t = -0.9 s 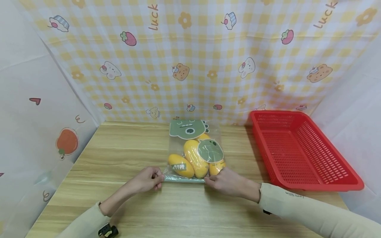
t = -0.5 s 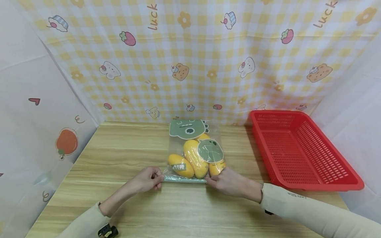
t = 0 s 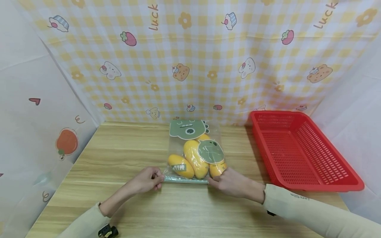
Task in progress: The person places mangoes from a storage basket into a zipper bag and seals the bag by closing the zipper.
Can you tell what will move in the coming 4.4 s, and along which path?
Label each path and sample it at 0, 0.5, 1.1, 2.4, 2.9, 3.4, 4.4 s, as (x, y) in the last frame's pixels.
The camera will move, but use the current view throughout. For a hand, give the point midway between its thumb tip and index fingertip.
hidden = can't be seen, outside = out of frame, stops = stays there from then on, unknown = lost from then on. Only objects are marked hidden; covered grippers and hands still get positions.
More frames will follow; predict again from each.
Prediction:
right hand: (210, 183) (215, 184) (221, 184) (222, 184) (224, 184) (225, 184) (232, 184)

